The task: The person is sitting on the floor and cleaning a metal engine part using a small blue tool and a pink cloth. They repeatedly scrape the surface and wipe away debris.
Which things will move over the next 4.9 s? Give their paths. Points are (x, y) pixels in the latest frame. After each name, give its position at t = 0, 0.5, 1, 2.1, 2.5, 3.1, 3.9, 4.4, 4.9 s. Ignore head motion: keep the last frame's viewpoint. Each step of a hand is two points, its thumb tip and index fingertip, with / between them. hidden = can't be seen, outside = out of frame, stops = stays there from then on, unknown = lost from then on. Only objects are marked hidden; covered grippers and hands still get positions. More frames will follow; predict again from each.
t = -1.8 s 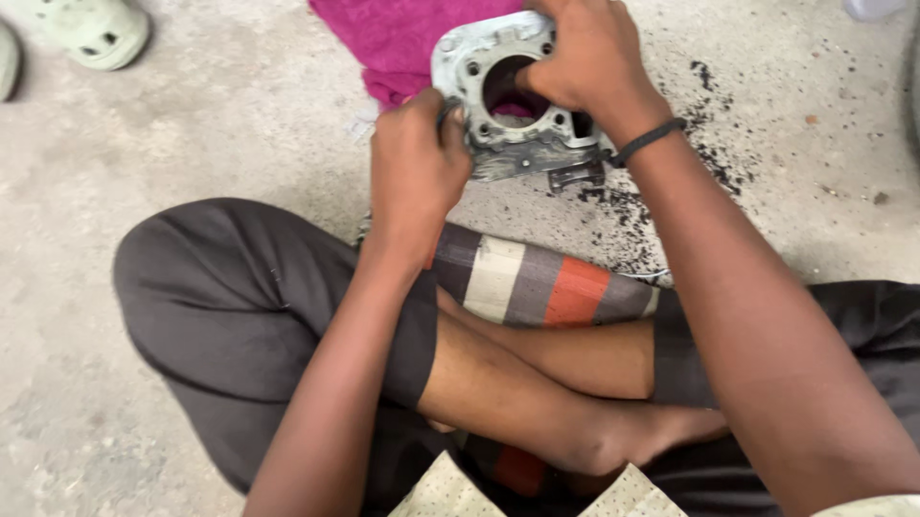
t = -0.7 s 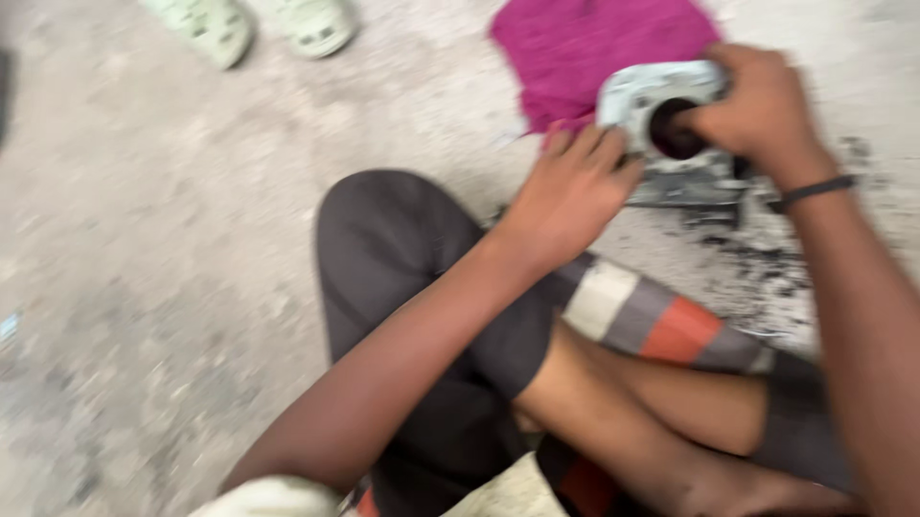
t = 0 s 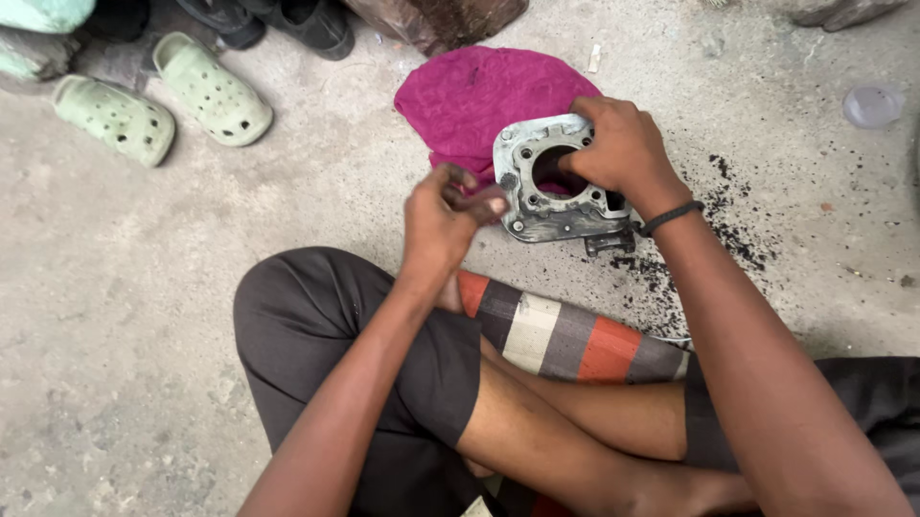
blue tool with brown sandpaper: (480, 198) (485, 185) (478, 221) (482, 195) (469, 184) (473, 176) (463, 184) (460, 166) (461, 190)
left hand: (498, 205)/(477, 199) (497, 177)/(482, 202) (494, 204)/(476, 223) (496, 199)/(484, 184) (454, 193)/(456, 169) (470, 179)/(449, 145) (492, 191)/(467, 183) (485, 172)/(448, 163) (490, 183)/(459, 174)

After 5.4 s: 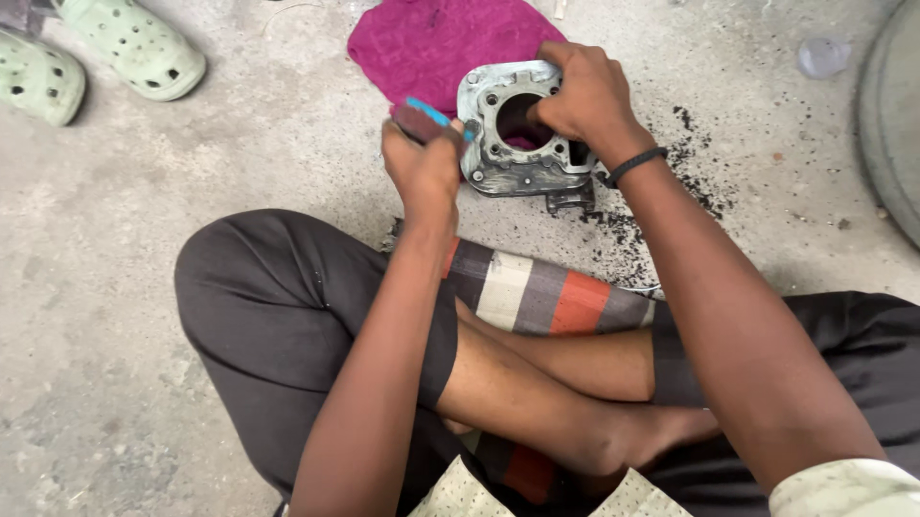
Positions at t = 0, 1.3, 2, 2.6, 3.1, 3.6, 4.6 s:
blue tool with brown sandpaper: (425, 122) (431, 130) (451, 108) (442, 136) (434, 131) (421, 120) (429, 135)
left hand: (459, 126)/(431, 114) (461, 132)/(433, 117) (462, 122)/(456, 107) (464, 137)/(447, 115) (457, 136)/(425, 127) stops
right hand: (532, 114)/(540, 57) (533, 103)/(541, 38) (541, 106)/(539, 46) (535, 102)/(544, 41) (533, 109)/(545, 44) (525, 114)/(537, 48) (522, 110)/(538, 54)

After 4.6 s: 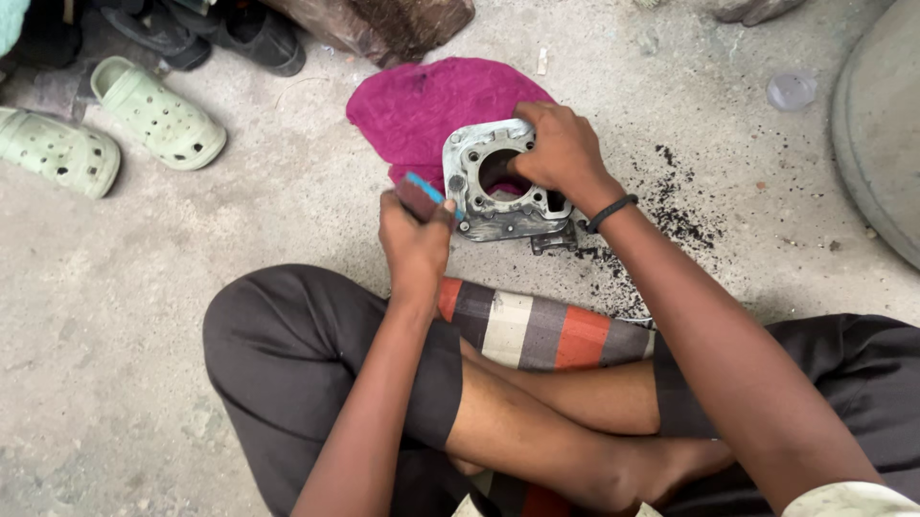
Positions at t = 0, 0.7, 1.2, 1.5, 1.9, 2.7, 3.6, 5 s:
blue tool with brown sandpaper: (421, 197) (421, 168) (423, 177) (415, 186) (429, 174) (431, 180) (432, 166) (416, 172)
left hand: (448, 195)/(419, 189) (446, 175)/(411, 165) (450, 184)/(415, 170) (446, 192)/(413, 179) (453, 193)/(436, 191) (447, 198)/(425, 198) (445, 190)/(427, 180) (442, 189)/(421, 183)

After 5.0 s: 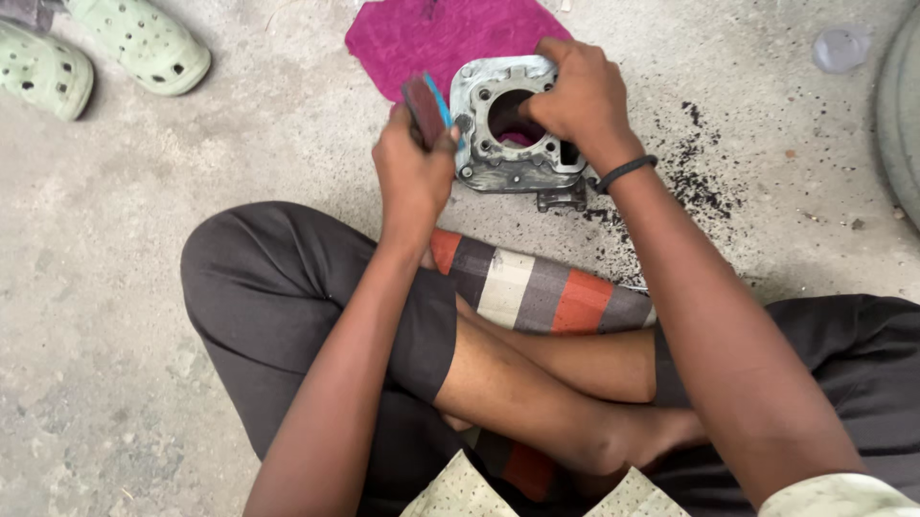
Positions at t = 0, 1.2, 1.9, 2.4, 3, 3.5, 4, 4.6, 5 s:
metal engine cylinder block: (517, 126) (515, 126) (517, 128) (516, 130) (522, 129) (540, 122) (562, 115) (523, 118) (523, 119)
blue tool with brown sandpaper: (428, 109) (426, 122) (439, 96) (437, 96) (436, 128) (445, 134) (453, 139) (413, 135) (437, 154)
left hand: (456, 130)/(434, 122) (447, 144)/(433, 139) (460, 125)/(445, 124) (458, 126)/(441, 125) (448, 147)/(436, 144) (467, 155)/(451, 154) (476, 158)/(467, 157) (440, 145)/(436, 147) (456, 161)/(454, 157)
right hand: (524, 111)/(540, 49) (524, 112)/(542, 52) (526, 112)/(544, 55) (524, 112)/(543, 57) (523, 112)/(542, 56) (548, 108)/(567, 50) (565, 101)/(583, 53) (532, 100)/(550, 44) (529, 102)/(542, 49)

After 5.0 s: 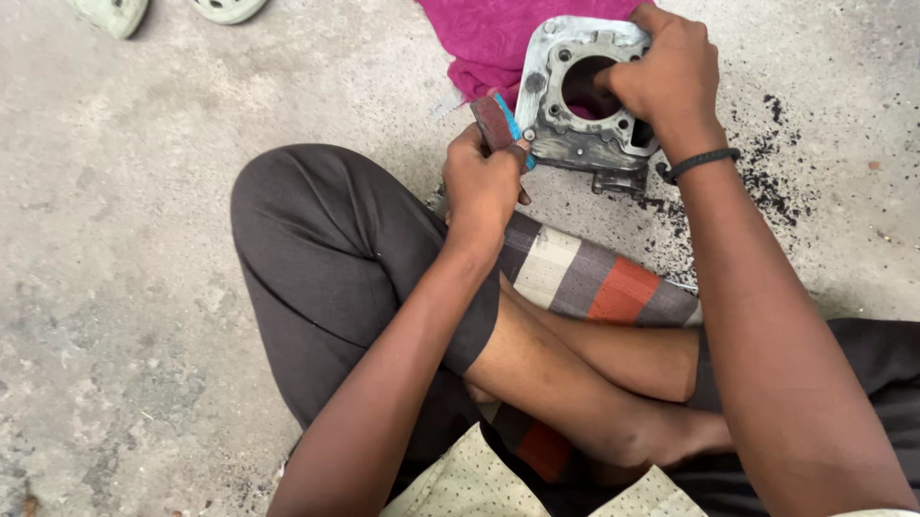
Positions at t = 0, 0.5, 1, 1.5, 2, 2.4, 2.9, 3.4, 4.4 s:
blue tool with brown sandpaper: (499, 124) (490, 108) (486, 83) (492, 86) (499, 112) (503, 126) (481, 91) (509, 114) (514, 100)
left hand: (518, 134)/(515, 129) (510, 119)/(509, 127) (499, 90)/(502, 105) (504, 108)/(500, 115) (508, 125)/(502, 123) (512, 140)/(504, 135) (498, 107)/(479, 84) (508, 136)/(490, 79) (510, 125)/(501, 58)
right hand: (600, 80)/(623, 22) (600, 81)/(630, 28) (602, 77)/(634, 18) (606, 74)/(634, 17) (612, 78)/(641, 25) (611, 80)/(643, 23) (609, 85)/(644, 32) stops

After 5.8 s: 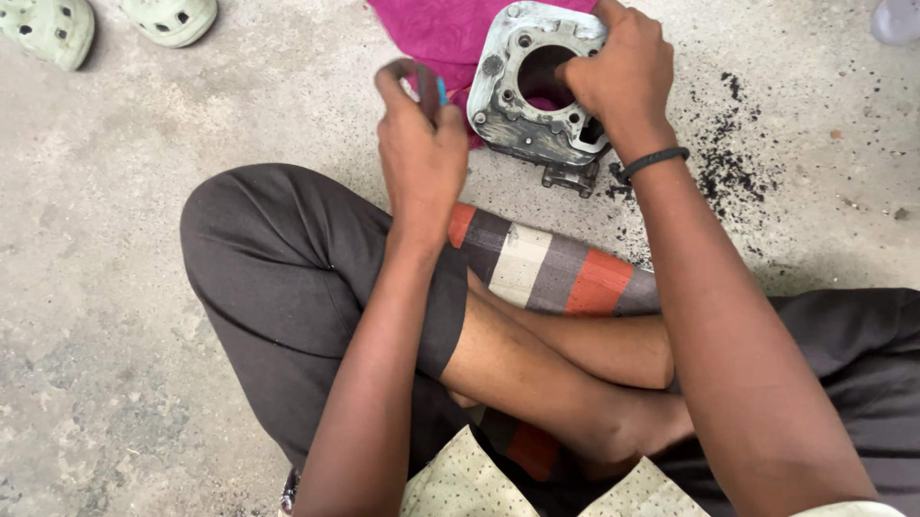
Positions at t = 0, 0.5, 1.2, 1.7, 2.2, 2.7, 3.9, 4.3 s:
blue tool with brown sandpaper: (433, 93) (461, 113) (459, 123) (461, 122) (484, 125) (465, 113) hidden hidden
left hand: (443, 111)/(416, 73) (473, 129)/(455, 107) (458, 145)/(453, 114) (441, 143)/(452, 105) (450, 115)/(489, 98) (435, 106)/(480, 95) (460, 125)/(489, 114) (463, 129)/(489, 118)
right hand: (563, 71)/(591, 13) (562, 71)/(587, 16) (558, 69)/(590, 24) (552, 76)/(573, 16) (545, 71)/(576, 28) stops

